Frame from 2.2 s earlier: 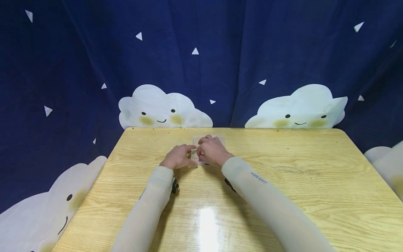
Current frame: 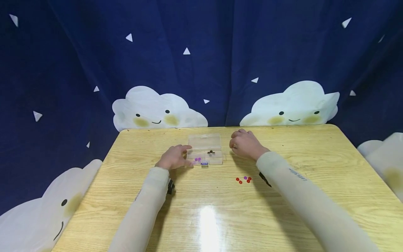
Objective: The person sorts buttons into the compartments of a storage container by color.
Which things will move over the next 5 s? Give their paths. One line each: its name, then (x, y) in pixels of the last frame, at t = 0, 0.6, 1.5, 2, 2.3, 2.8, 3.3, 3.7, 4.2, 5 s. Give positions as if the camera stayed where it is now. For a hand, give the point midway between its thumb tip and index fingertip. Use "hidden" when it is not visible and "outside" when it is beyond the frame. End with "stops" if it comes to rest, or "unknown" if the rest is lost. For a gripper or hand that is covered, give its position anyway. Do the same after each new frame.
right hand: (234, 148) (244, 155) (247, 171) (247, 176) stops

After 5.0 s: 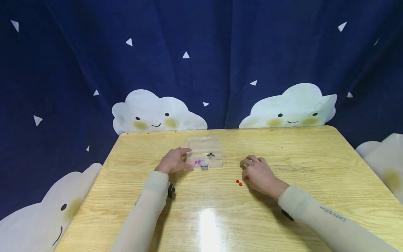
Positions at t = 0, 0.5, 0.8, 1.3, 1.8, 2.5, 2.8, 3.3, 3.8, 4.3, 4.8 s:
right hand: (247, 179) (245, 172) (241, 161) (243, 148) (240, 147) (217, 147) (207, 152) (199, 159) (198, 160) (199, 160) (211, 153)

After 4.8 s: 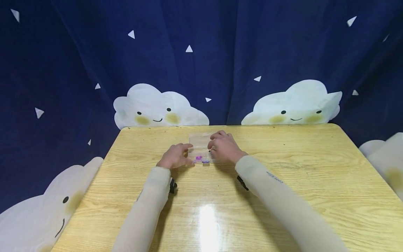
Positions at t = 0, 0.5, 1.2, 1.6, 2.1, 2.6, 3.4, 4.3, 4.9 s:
right hand: (212, 149) (229, 147) (240, 164) (241, 174) (240, 179) (241, 177) (240, 178) (241, 174) (242, 162)

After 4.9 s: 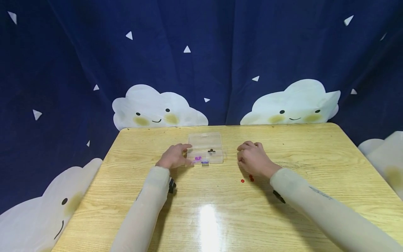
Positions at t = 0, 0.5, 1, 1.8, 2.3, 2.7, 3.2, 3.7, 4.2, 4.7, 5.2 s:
right hand: (241, 162) (231, 153) (217, 151) (206, 153) (208, 152) (210, 150) (220, 149) (233, 149) (237, 160) (243, 175) (244, 181)

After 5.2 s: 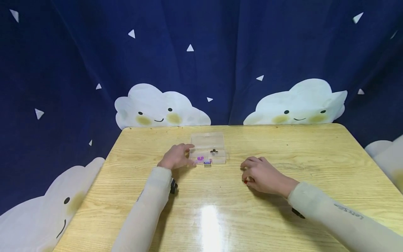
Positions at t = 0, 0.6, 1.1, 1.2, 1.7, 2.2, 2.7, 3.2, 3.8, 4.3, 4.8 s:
right hand: (247, 183) (245, 181) (246, 181) (247, 181) (247, 181) (247, 182) (247, 182) (248, 170) (245, 157) (240, 152) (230, 149)

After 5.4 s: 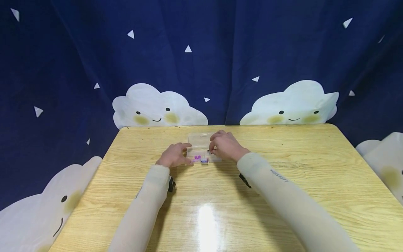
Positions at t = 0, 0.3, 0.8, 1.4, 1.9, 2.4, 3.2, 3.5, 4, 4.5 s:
right hand: (213, 152) (212, 152) (213, 152) (213, 152) (219, 149) (231, 145) (252, 159) (249, 172) (251, 177) (250, 176)

